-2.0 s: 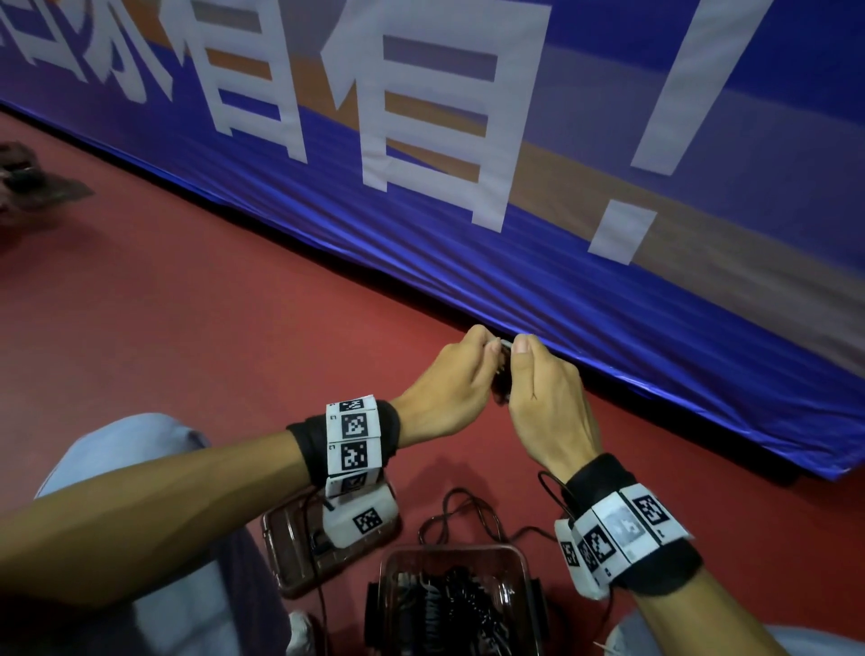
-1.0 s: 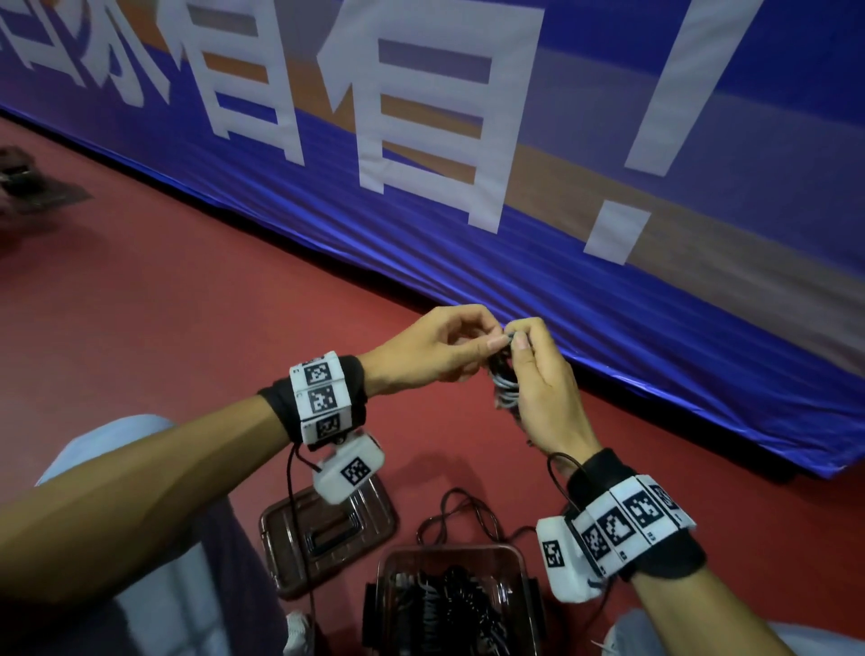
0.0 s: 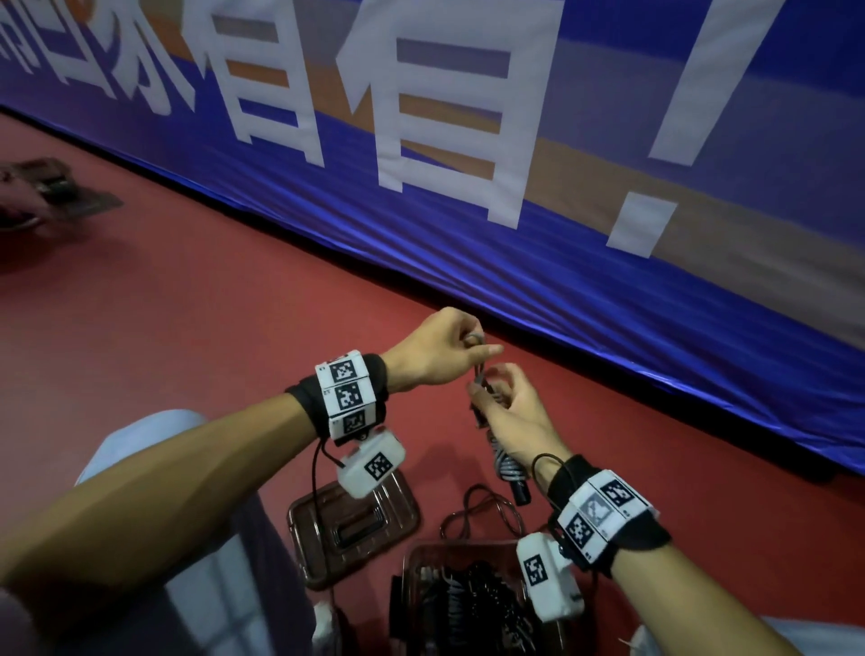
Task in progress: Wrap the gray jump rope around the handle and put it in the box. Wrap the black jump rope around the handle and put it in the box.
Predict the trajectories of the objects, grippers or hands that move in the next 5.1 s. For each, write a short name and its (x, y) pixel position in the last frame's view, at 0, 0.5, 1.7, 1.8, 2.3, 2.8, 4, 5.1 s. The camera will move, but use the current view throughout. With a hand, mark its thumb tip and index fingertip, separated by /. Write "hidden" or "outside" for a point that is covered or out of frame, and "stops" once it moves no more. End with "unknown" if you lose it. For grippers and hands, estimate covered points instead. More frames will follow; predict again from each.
gray jump rope: (503, 449) (483, 504) (460, 604) stops
black jump rope: (487, 511) (487, 511) (556, 510) (557, 507) (544, 501) (504, 456) (558, 389) (580, 463)
left hand: (501, 350)/(465, 350) (510, 443)/(485, 455) (458, 519)/(448, 511) (460, 523)/(459, 512) (429, 518)/(429, 513) (498, 462)/(474, 459) (546, 339)/(520, 366) (464, 235)/(482, 249)
right hand: (468, 383)/(478, 380) (469, 466)/(470, 473) (495, 513)/(495, 523) (505, 510)/(506, 520) (496, 506)/(496, 513) (497, 480)/(512, 447) (639, 273)/(612, 280) (514, 361)/(537, 400)

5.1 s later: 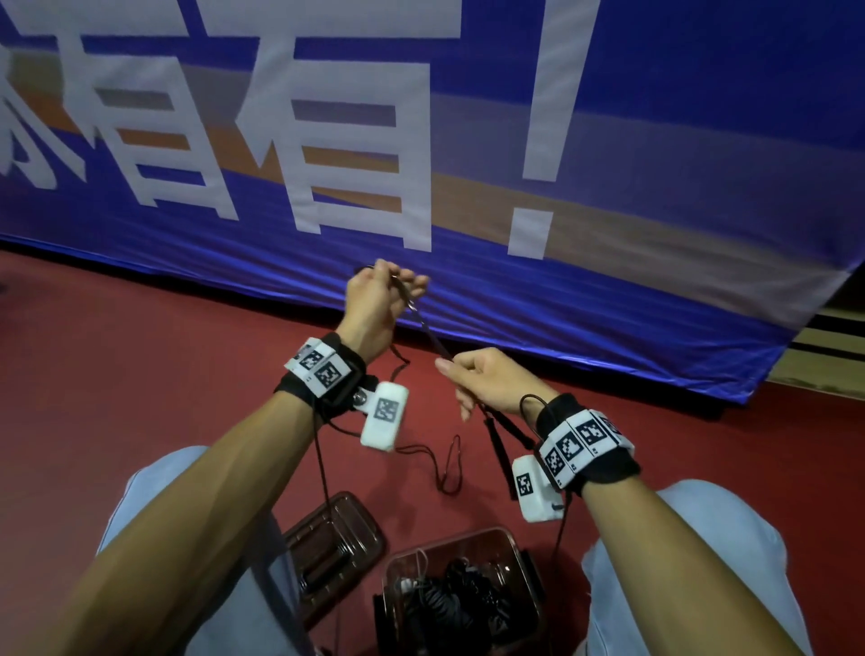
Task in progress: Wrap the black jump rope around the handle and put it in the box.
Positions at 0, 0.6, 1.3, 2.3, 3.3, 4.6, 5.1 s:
black jump rope: (488, 414) (496, 441) (487, 402) (443, 363) (447, 351) (396, 365) (430, 399)
left hand: (378, 262)/(395, 271) (453, 313)/(437, 352) (370, 287)/(382, 315) (411, 279)/(396, 319) (418, 347)/(431, 303) (380, 365)/(371, 365) (420, 361)/(396, 383)
right hand: (438, 358)/(462, 386) (450, 340)/(463, 371) (456, 344)/(446, 360) (431, 361)/(435, 385) (434, 359)/(438, 383) (406, 386)/(410, 420) (442, 363)/(459, 387)

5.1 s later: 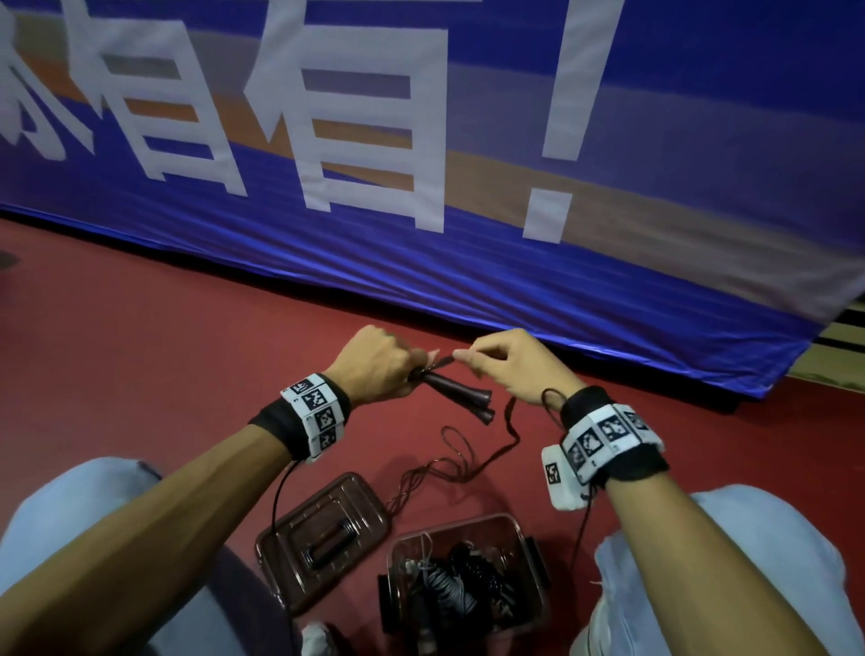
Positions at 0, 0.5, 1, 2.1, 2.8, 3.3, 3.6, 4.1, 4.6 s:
black jump rope: (441, 385) (437, 318) (435, 389) (464, 391) (445, 377) (451, 403) (457, 413) (457, 383) (441, 360)
left hand: (431, 347)/(406, 368) (415, 330)/(402, 345) (421, 387)/(410, 391) (446, 374)/(431, 369) (424, 371)/(416, 369) (437, 398)/(417, 390) (444, 394)/(423, 383) (435, 355)/(422, 355) (430, 365)/(409, 366)
right hand: (454, 349)/(471, 374) (429, 345)/(423, 384) (432, 395)/(442, 392) (453, 340)/(450, 384) (431, 387)/(442, 414) (439, 397)/(467, 402) (435, 398)/(441, 421) (458, 345)/(439, 398) (435, 374)/(441, 414)

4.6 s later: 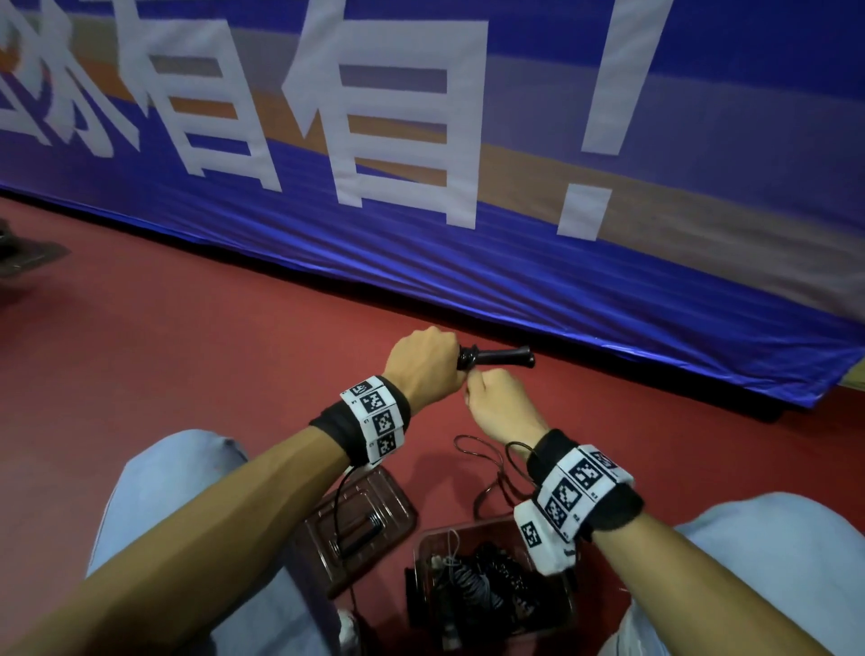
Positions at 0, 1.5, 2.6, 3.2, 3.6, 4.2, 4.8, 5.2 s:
black jump rope: (477, 357) (508, 421) (483, 358) (472, 406) (490, 408) (461, 334) (471, 393) (463, 394)
left hand: (466, 362)/(445, 363) (507, 413)/(481, 387) (477, 368)/(449, 367) (467, 417)/(435, 379) (485, 414)/(452, 387) (459, 348)/(431, 339) (457, 394)/(431, 382) (452, 379)/(443, 366)
right hand: (471, 372)/(477, 411) (498, 392)/(499, 424) (493, 370)/(510, 376) (464, 421)/(491, 426) (494, 402)/(490, 435) (474, 354)/(464, 380) (477, 387)/(492, 393) (468, 385)/(470, 413)

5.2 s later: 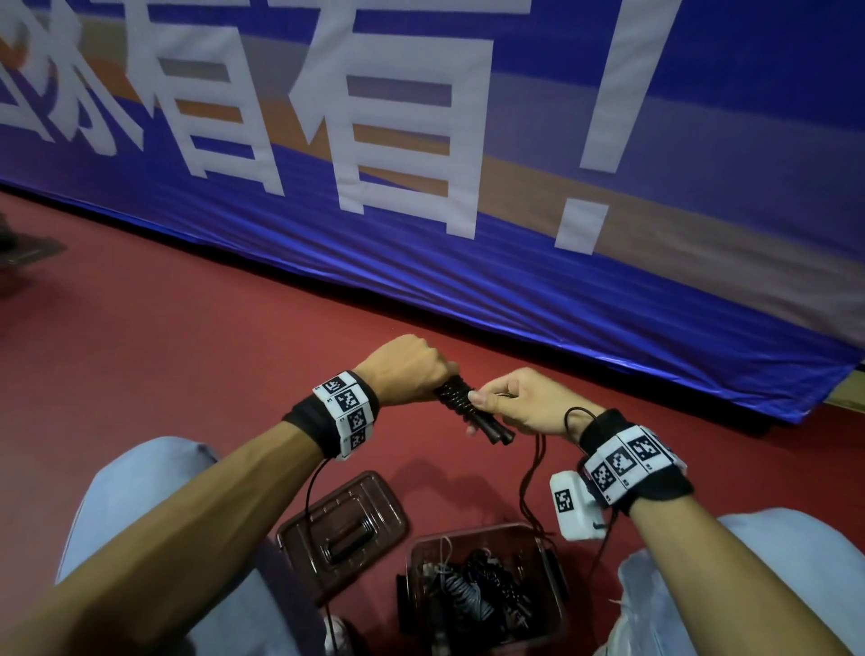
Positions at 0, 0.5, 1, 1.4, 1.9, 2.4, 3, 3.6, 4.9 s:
black jump rope: (461, 400) (477, 389) (475, 350) (472, 385) (458, 403) (450, 399) (472, 358) (468, 389) (468, 348)
left hand: (450, 385)/(442, 372) (451, 375)/(448, 373) (444, 358)/(440, 364) (436, 383)/(434, 385) (428, 386)/(425, 386) (444, 362)/(433, 364) (453, 352)/(447, 354) (428, 388)/(425, 386) (447, 339)/(440, 343)
right hand: (467, 391)/(468, 419) (487, 363)/(473, 415) (492, 344)/(475, 377) (490, 407)/(475, 411) (465, 418)/(493, 418) (453, 422)/(447, 418) (504, 332)/(474, 391) (489, 405)/(489, 422) (507, 326)/(480, 381)

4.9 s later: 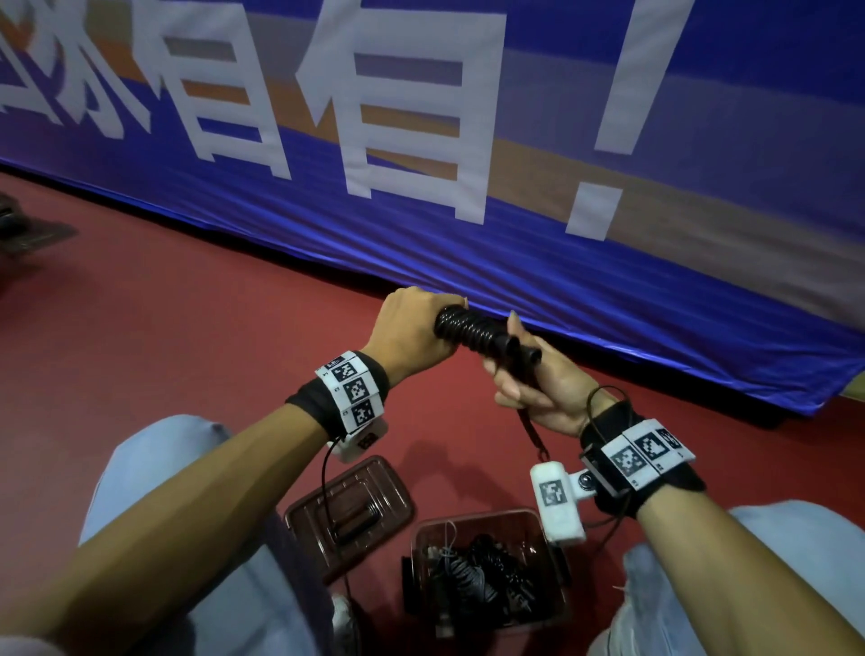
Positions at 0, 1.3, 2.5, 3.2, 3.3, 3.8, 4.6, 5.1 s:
black jump rope: (476, 333) (469, 399) (486, 434) (511, 399) (519, 394) (490, 378) (513, 449) (516, 348)
left hand: (455, 324)/(447, 328) (461, 359)/(450, 361) (458, 403)/(447, 403) (490, 369)/(485, 365) (492, 371)/(485, 373) (461, 386)/(448, 380) (475, 416)/(463, 409) (482, 337)/(470, 346)
right hand: (517, 311)/(488, 366) (475, 439)/(488, 437) (483, 455)/(521, 438) (514, 358)/(506, 414) (522, 336)/(508, 408) (470, 394)/(464, 414) (482, 423)/(531, 400) (495, 348)/(495, 362)

